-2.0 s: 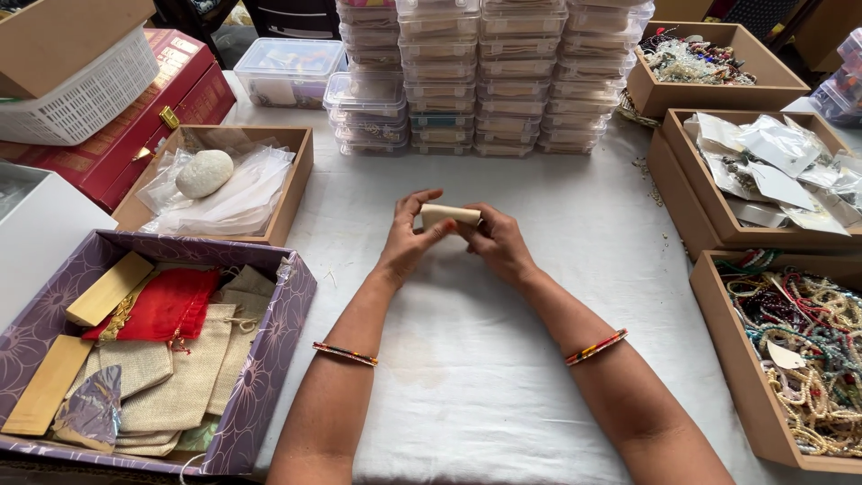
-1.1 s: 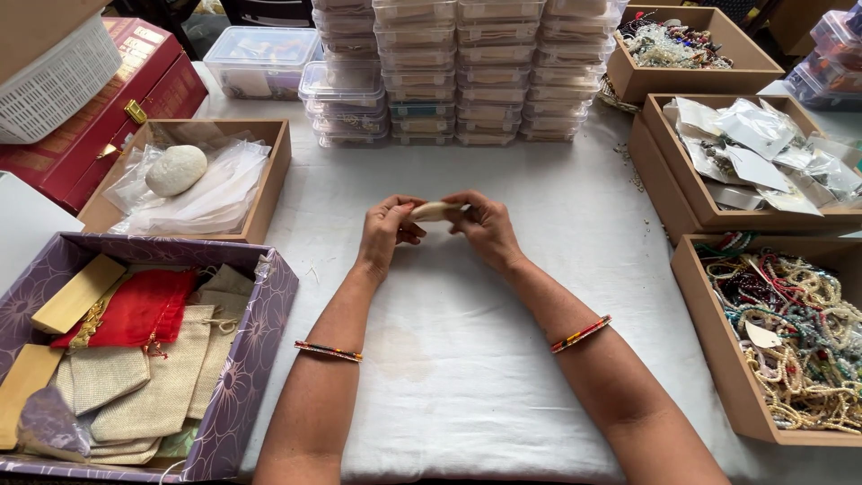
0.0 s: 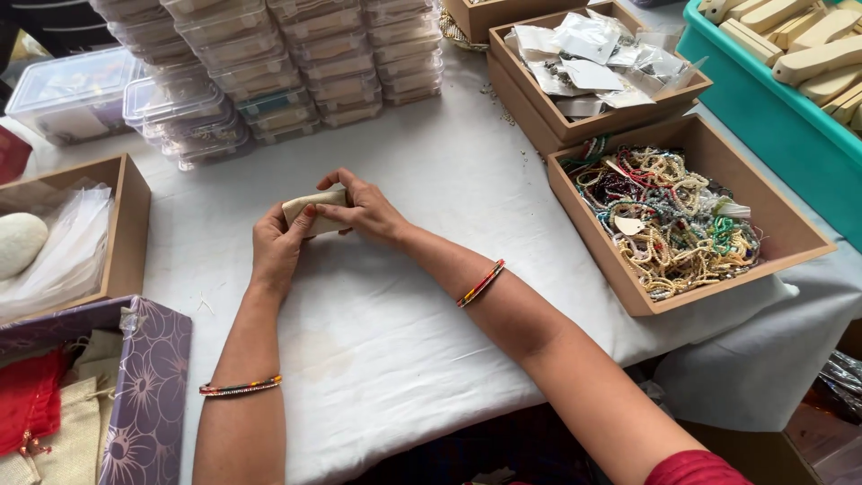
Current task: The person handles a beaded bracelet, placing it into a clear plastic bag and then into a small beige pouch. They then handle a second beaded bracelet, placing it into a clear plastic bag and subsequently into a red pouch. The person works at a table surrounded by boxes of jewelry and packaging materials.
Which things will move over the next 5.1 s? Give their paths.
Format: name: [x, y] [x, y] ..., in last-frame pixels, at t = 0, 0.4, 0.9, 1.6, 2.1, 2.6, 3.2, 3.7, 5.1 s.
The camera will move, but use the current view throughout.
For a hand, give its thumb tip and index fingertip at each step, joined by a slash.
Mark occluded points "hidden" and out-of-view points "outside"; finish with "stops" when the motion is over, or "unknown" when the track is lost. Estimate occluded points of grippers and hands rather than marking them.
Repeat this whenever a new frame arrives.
small beige cloth pouch: [315, 210] [309, 215] [321, 213] [298, 203] [312, 200] [326, 216] [327, 219] [325, 226] [333, 203]
small clear plastic box with hinged lid: hidden hidden hidden hidden hidden hidden outside outside [95, 266]
left hand: [310, 207]/[311, 204] [293, 202]/[290, 190] [311, 203]/[317, 201] [289, 197]/[289, 186] [268, 231]/[233, 194] unknown
right hand: [314, 210]/[320, 192] [318, 231]/[303, 204] [326, 201]/[334, 207] [302, 216]/[302, 198] [317, 188]/[314, 183] [329, 201]/[327, 195] [328, 205]/[325, 198] [321, 212]/[321, 205] [336, 192]/[335, 183]

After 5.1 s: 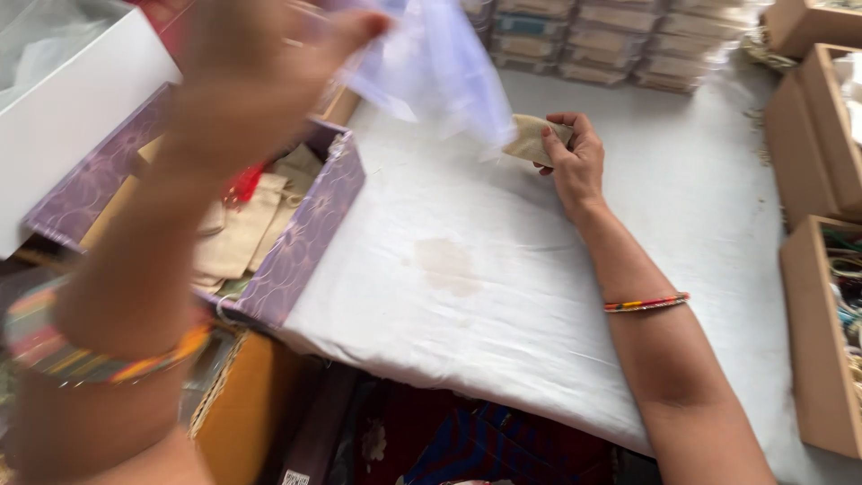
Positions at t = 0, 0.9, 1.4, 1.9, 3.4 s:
small clear plastic box with hinged lid: [431, 67] [532, 128] [531, 127] [520, 147] [527, 145]
left hand: [374, 32]/[313, 20] [497, 120]/[496, 114] [517, 151]/[511, 121] [518, 195]/[510, 140] [506, 179]/[512, 143]
right hand: [545, 130]/[547, 122] [545, 117]/[550, 120] [518, 142]/[546, 130] [577, 100]/[562, 109] [537, 179]/[542, 144]

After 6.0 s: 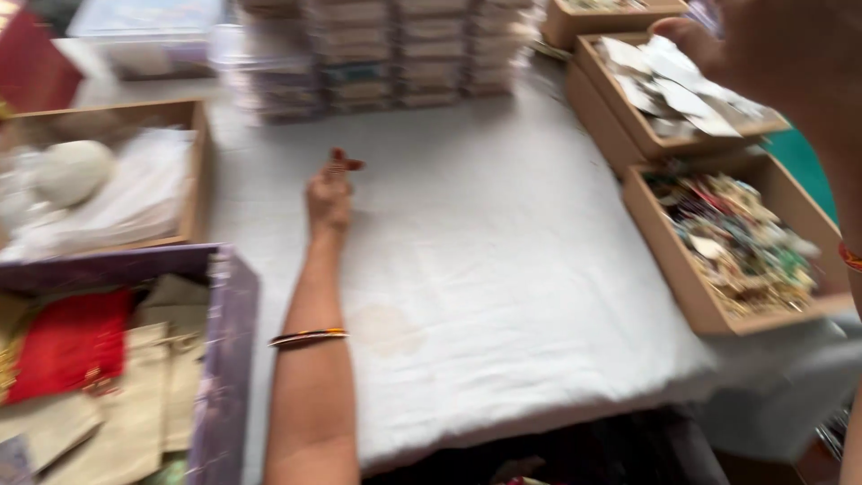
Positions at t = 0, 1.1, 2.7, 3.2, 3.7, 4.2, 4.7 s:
multicoloured stone bead strand: hidden hidden [732, 221] [620, 185] [496, 145] [440, 199] [436, 169]
left hand: [340, 151]/[362, 168] [352, 158]/[368, 185] [368, 163]/[378, 188] [369, 159]/[376, 185] [361, 155]/[367, 170] [422, 205]/[392, 173] [356, 181]/[352, 177]

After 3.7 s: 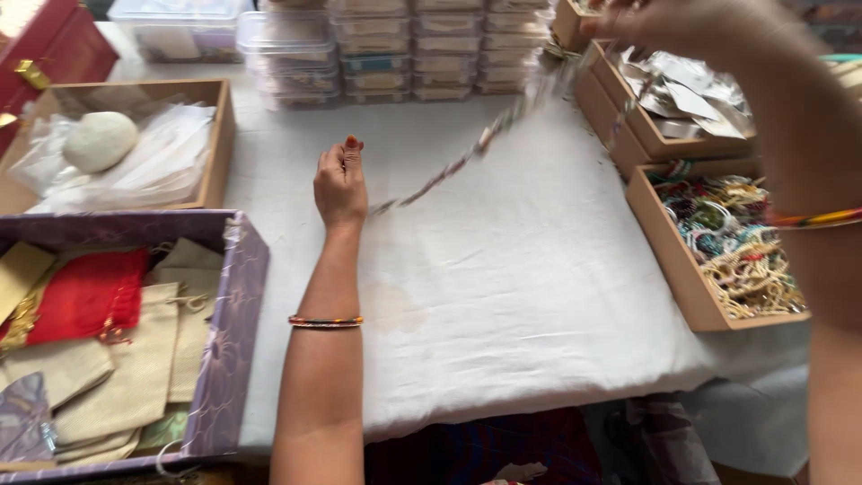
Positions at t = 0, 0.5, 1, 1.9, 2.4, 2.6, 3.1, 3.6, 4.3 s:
multicoloured stone bead strand: [492, 132] [436, 186] [431, 157] [432, 152] [434, 154] [434, 153] [426, 155] [438, 139] [449, 160]
left hand: [359, 139]/[364, 155] [418, 190]/[388, 159] [352, 167]/[349, 163] [318, 174]/[324, 160] [408, 174]/[370, 142] [400, 177]/[361, 146] [329, 169]/[326, 164] [331, 138]/[326, 149] [440, 189]/[430, 160]
right hand: [594, 34]/[612, 16] [469, 195]/[466, 144] [481, 125]/[498, 105] [530, 124]/[543, 113] [458, 168]/[457, 135] [472, 152]/[475, 130] [501, 154]/[504, 144] [531, 115]/[534, 116] [469, 169]/[464, 157]

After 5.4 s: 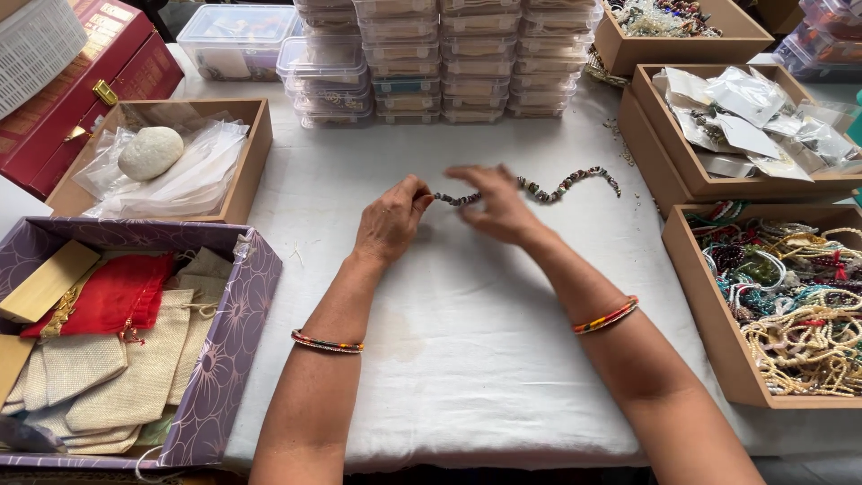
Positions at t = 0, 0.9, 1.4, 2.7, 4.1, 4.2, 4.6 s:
multicoloured stone bead strand: [528, 189] [515, 193] [503, 212] [420, 193] [427, 203] [425, 199] [417, 183]
left hand: [429, 198]/[421, 196] [394, 166]/[412, 159] [406, 177]/[412, 172] [387, 158]/[412, 159] [423, 181]/[434, 210] [412, 177]/[426, 201] [394, 162]/[423, 178]
right hand: [462, 208]/[449, 169] [453, 211]/[452, 182] [432, 218]/[415, 210] [433, 223]/[435, 202] [447, 188]/[454, 189] [441, 197]/[452, 187] [446, 205]/[451, 198]

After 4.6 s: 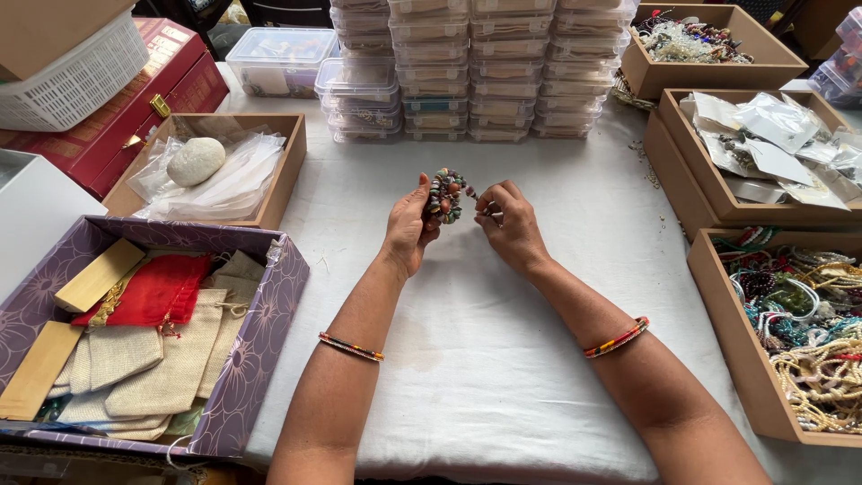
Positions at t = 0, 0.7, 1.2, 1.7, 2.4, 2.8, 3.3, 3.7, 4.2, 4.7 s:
multicoloured stone bead strand: [447, 197] [447, 208] [458, 210] [456, 221] [460, 220] [462, 221] [461, 220] [462, 226] [460, 229] [454, 240]
left hand: [426, 176]/[453, 192] [449, 194]/[450, 214] [477, 234]/[470, 215] [447, 227]/[453, 217] [459, 220]/[457, 209] [458, 216]/[461, 203] [461, 209]/[458, 204] [460, 219]/[450, 213] [442, 187]/[433, 189] [233, 181]/[220, 177]
right hand: [474, 219]/[480, 212] [461, 236]/[456, 239] [466, 219]/[469, 214] [462, 223]/[460, 208] [469, 211]/[469, 200] [473, 207]/[472, 199] [473, 203]/[461, 195] [470, 213]/[462, 204] [467, 213]/[454, 208] [458, 221]/[445, 219]

